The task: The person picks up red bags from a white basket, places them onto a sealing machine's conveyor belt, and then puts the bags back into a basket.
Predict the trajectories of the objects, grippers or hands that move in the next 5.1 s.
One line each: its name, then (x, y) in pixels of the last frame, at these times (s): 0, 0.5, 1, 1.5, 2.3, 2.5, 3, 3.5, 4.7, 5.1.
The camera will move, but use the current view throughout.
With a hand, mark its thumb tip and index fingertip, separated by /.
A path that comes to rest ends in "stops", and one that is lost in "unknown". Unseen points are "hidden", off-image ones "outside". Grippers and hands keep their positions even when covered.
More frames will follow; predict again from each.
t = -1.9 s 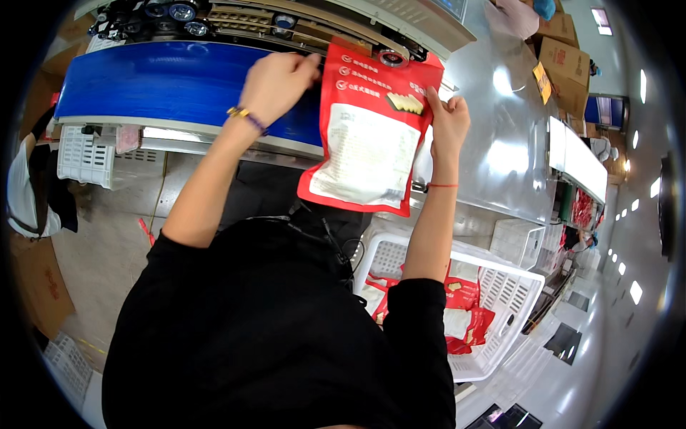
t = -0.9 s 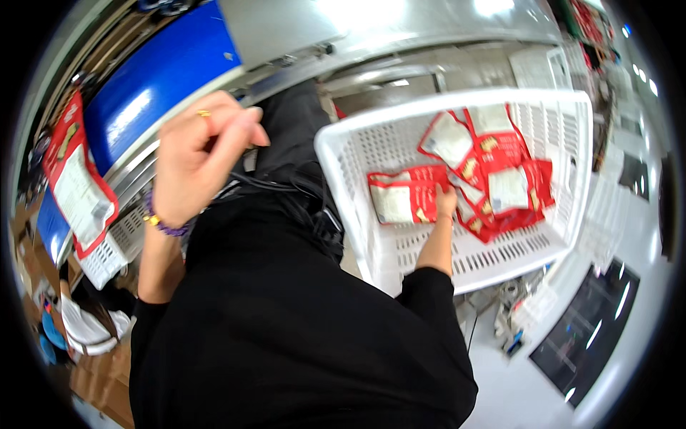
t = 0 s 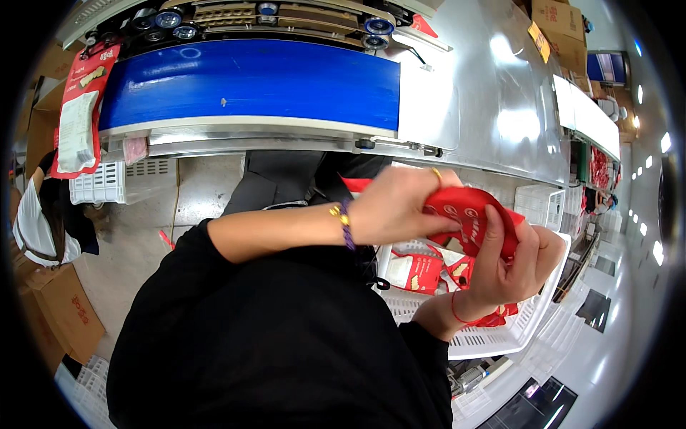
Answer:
red snack bag: (466, 220) (455, 169) (429, 123) (399, 106) (317, 104) (317, 104) (317, 104) (317, 104) hidden hidden
red snack bag: (414, 272) (414, 272) (414, 272) (414, 272) (414, 272) (406, 278) (413, 269) (511, 227) (432, 117) (426, 115)
left hand: (452, 229)/(464, 195) (432, 164)/(428, 151) (398, 61)/(391, 68) (350, 36)/(342, 43) (418, 139)/(418, 144) (435, 162)/(433, 167) (427, 163)/(426, 168) (453, 245)/(485, 192) (397, 49)/(392, 57) (375, 40)/(371, 54)
right hand: (494, 208)/(515, 220) (473, 185)/(487, 169) (479, 107)/(477, 105) (453, 73)/(466, 86) (437, 247)/(429, 250) (427, 273)/(432, 274) (427, 265)/(423, 270) (509, 241)/(514, 244) (477, 106)/(479, 108) (465, 88)/(475, 100)

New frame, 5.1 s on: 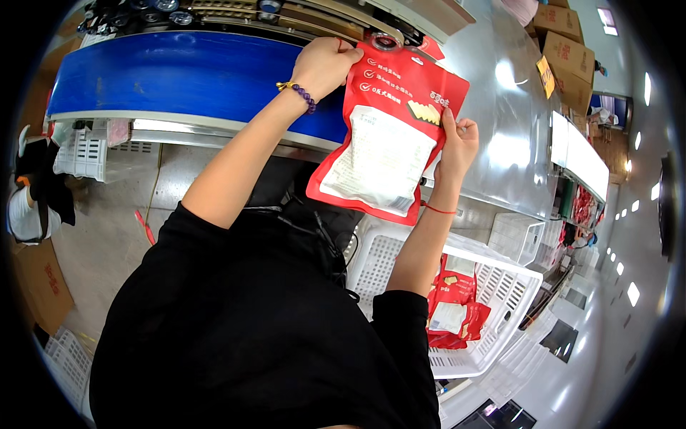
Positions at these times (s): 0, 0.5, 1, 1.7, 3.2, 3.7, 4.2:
red snack bag: (390, 134) (281, 104) (289, 143) (289, 143) hidden hidden hidden
red snack bag: (458, 319) (458, 319) (458, 319) (456, 317) (399, 153) (372, 128) (300, 107)
left hand: (361, 48)/(355, 62) (225, 41)/(242, 47) (365, 184)/(364, 193) (361, 183)/(358, 192) (390, 86)/(381, 94) (349, 42)/(341, 58) (256, 94)/(259, 112)
right hand: (449, 108)/(458, 122) (392, 70)/(403, 82) (448, 291)/(445, 288) (439, 318)/(435, 311) (458, 145)/(449, 140) (440, 96)/(452, 106) (373, 65)/(384, 71)

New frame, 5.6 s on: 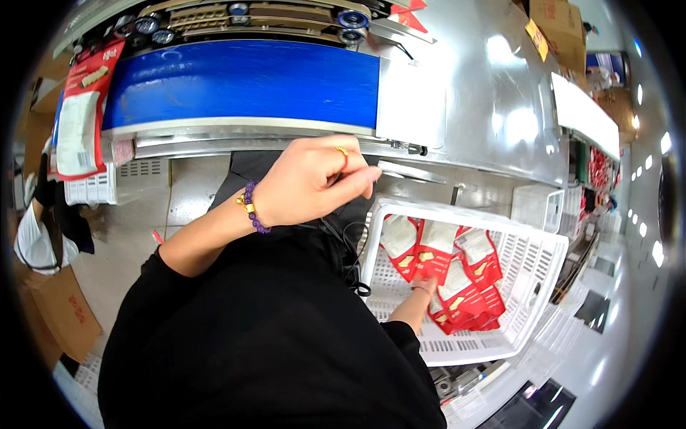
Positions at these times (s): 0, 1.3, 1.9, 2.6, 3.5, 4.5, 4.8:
red snack bag: (435, 249) (431, 206) (400, 147) (406, 117) (302, 94) stops
red snack bag: (400, 242) (400, 242) (400, 242) (400, 242) (400, 242) (403, 241) (421, 243)
left hand: (363, 170)/(355, 184) (400, 209)/(411, 171) (407, 124)/(398, 124) (378, 61)/(371, 70) (309, 76)/(310, 87) (401, 164)/(396, 171) (393, 162)/(386, 171)
right hand: (433, 267)/(429, 266) (538, 260)/(514, 225) (451, 176)/(458, 153) (467, 110)/(462, 109) (420, 101)/(407, 95) (416, 257)/(414, 253) (424, 248)/(431, 245)

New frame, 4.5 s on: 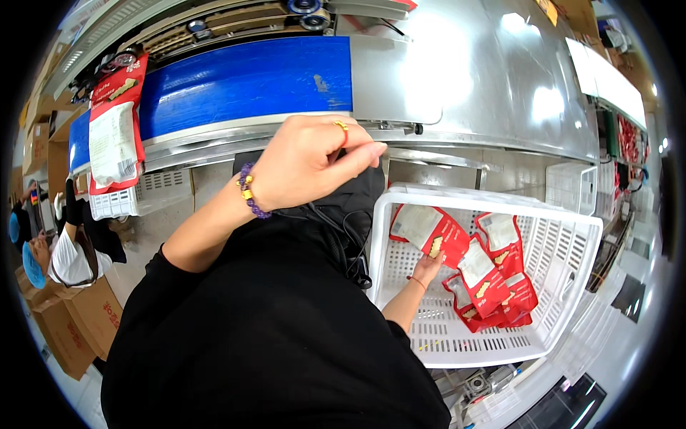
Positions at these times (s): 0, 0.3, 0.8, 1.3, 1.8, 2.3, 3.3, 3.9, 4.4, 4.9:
red snack bag: (430, 233) (441, 234) (437, 210) (342, 107) (348, 78) (188, 98) (188, 98) (188, 98) (188, 98) hidden
red snack bag: (501, 240) (501, 240) hidden hidden hidden hidden (471, 234) (494, 237) (475, 229) (404, 119)
left hand: (374, 145)/(372, 154) (363, 145)/(360, 156) (410, 229)/(432, 172) (358, 51)/(355, 72) (320, 20)/(322, 32) (270, 314)/(306, 304) (537, 395)/outside (437, 284)/(403, 347) (385, 219)/(406, 179) (326, 76)/(341, 79)
right hand: (444, 248)/(442, 244) (446, 239)/(455, 235) (493, 240)/(530, 220) (483, 106)/(468, 94) (439, 48)/(454, 57) (457, 85)/(444, 82) (474, 261)/(467, 258) (505, 261)/(500, 265) (530, 259)/(538, 239) (451, 124)/(462, 103)

